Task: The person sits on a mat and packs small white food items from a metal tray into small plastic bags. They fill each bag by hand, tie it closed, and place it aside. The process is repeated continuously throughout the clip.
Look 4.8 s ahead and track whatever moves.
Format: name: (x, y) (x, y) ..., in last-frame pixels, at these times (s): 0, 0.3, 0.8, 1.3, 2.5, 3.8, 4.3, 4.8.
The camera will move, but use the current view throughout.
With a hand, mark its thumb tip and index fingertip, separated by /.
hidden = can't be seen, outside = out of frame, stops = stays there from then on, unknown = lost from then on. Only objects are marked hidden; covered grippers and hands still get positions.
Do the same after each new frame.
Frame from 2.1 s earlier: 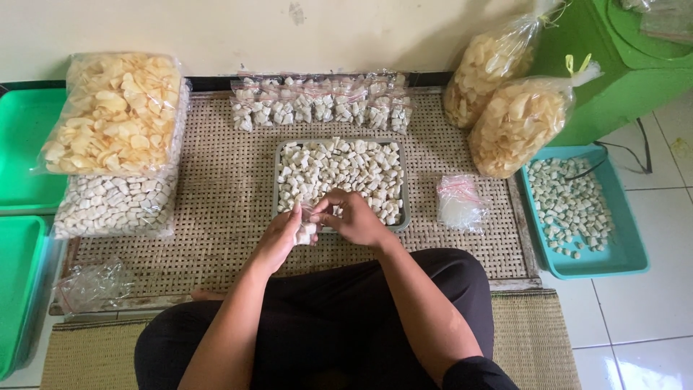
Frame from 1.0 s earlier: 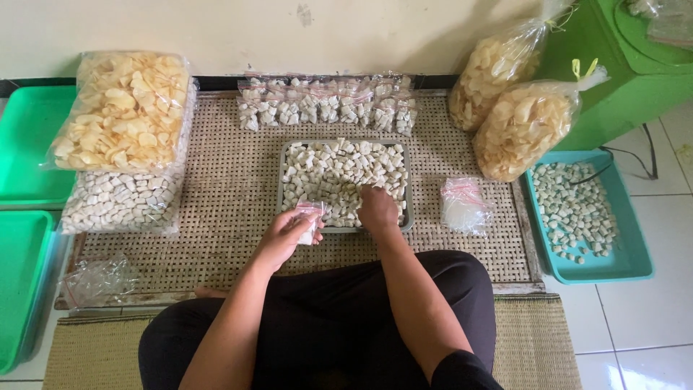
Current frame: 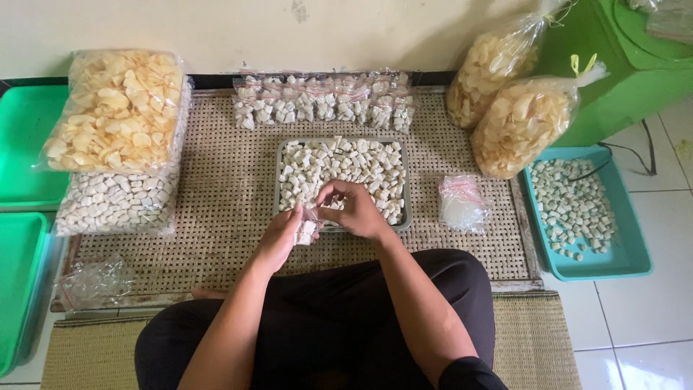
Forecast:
left hand: (299, 199)/(320, 226) (300, 202)/(322, 225) (302, 205)/(321, 223) (319, 211)/(326, 226) (300, 200)/(324, 222) (317, 219)/(325, 223) (285, 197)/(321, 212) (298, 197)/(325, 217)
right hand: (313, 213)/(314, 202) (306, 220)/(304, 210) (305, 223)/(301, 222) (352, 179)/(346, 171) (313, 220)/(311, 212) (371, 191)/(370, 187) (363, 212)/(361, 205) (318, 216)/(313, 196)

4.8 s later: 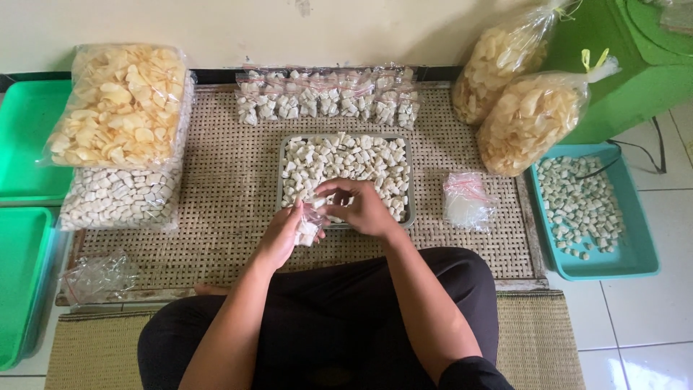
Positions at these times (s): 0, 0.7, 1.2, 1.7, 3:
left hand: (300, 195)/(327, 214) (321, 213)/(324, 219) (322, 219)/(326, 203) (284, 193)/(324, 201) (315, 207)/(313, 218)
right hand: (320, 213)/(315, 193) (321, 218)/(320, 219) (370, 202)/(365, 189) (352, 203)/(349, 201) (314, 210)/(313, 208)

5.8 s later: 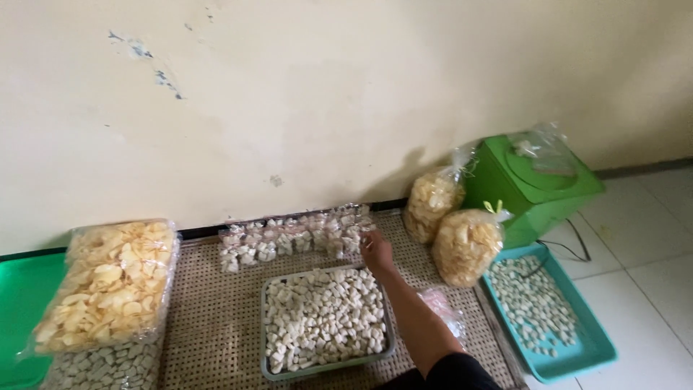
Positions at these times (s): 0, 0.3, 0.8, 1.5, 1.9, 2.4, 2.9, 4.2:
small clear zip bag: hidden hidden hidden (450, 341) (371, 385) (320, 365) stops
right hand: (362, 244)/(363, 234) (426, 297)/(422, 294) (459, 331)/(461, 315) (444, 336)/(440, 329) (383, 382)/(379, 377) (327, 357)/(328, 341) (309, 364)/(310, 362) (316, 358)/(311, 357)

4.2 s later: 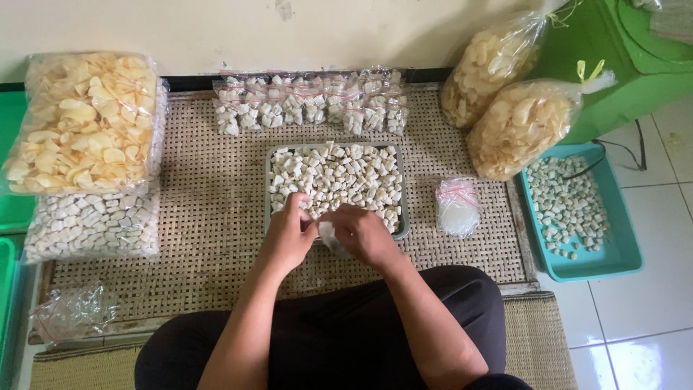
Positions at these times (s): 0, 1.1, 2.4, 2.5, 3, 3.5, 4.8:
small clear zip bag: (328, 234) (312, 243) (302, 248) (306, 245) (307, 254) (310, 247) (303, 229)
small white food piece: hidden hidden (333, 191) (334, 203) (324, 226) (312, 253) (305, 246)
left hand: (317, 224)/(309, 203) (326, 256)/(307, 248) (290, 216)/(330, 212) (296, 216)/(333, 214) (301, 222)/(324, 228) (322, 214)/(333, 244) (283, 200)/(321, 203)
right hand: (330, 226)/(324, 225) (308, 268)/(321, 274) (331, 196)/(335, 188) (327, 202)/(328, 193) (315, 250)/(310, 237) (316, 246)/(310, 242) (379, 192)/(376, 191)

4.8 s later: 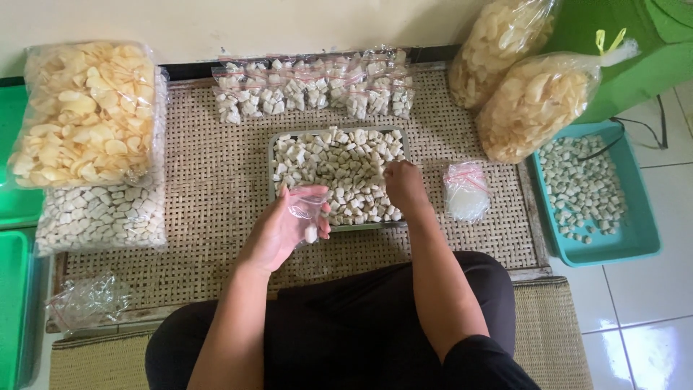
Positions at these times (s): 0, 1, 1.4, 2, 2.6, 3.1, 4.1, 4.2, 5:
small clear zip bag: (307, 217) (313, 215) (318, 229) (322, 221) (326, 222) (324, 226) (306, 206) (312, 208) (319, 220)
small white food piece: hidden (343, 174) (317, 220) (320, 206) hidden hidden hidden hidden hidden
left hand: (286, 187)/(326, 190) (299, 189)/(330, 198) (314, 196)/(336, 207) (346, 225)/(336, 221) (335, 218)/(347, 218) (323, 203)/(347, 223) (289, 182)/(322, 195) (300, 184)/(329, 202) (309, 195)/(326, 218)
right hand: (386, 178)/(383, 177) (347, 181)/(345, 173) (321, 207)/(315, 204) (324, 209)/(323, 200) (326, 206)/(316, 210) (330, 207)/(321, 196) (356, 171)/(354, 164) (346, 175)/(341, 168) (324, 223)/(320, 213)

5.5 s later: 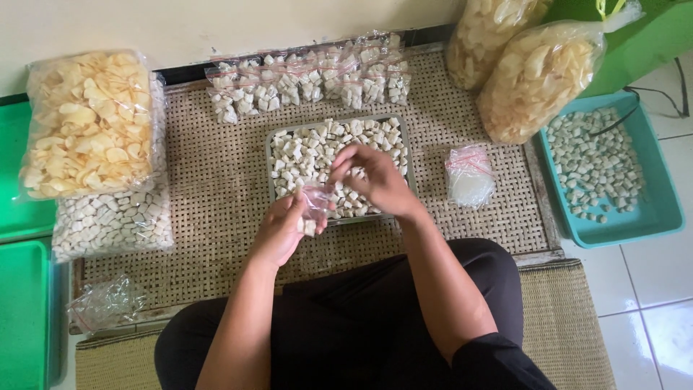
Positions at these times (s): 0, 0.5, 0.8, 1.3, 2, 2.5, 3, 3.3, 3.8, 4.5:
small clear zip bag: (313, 209) (297, 204) (298, 204) (310, 208) (312, 213) (315, 214) (301, 204) (300, 205) (313, 209) (317, 216)
small white food piece: hidden hidden hidden hidden hidden hidden hidden hidden (328, 181) (316, 204)
left hand: (301, 185)/(327, 205) (283, 181)/(315, 181) (282, 184)/(314, 181) (300, 190)/(324, 184) (307, 189)/(328, 196) (327, 207)/(338, 205) (277, 183)/(319, 181) (275, 182)/(318, 182) (294, 185)/(333, 196) (303, 190)/(340, 203)
right hand: (340, 180)/(332, 167) (350, 185)/(346, 174) (350, 184)/(350, 177) (326, 176)/(326, 162) (311, 220)/(303, 203) (324, 199)/(313, 194) (359, 181)/(356, 174) (356, 185)/(355, 184) (338, 173)/(331, 169) (324, 195)/(318, 188)

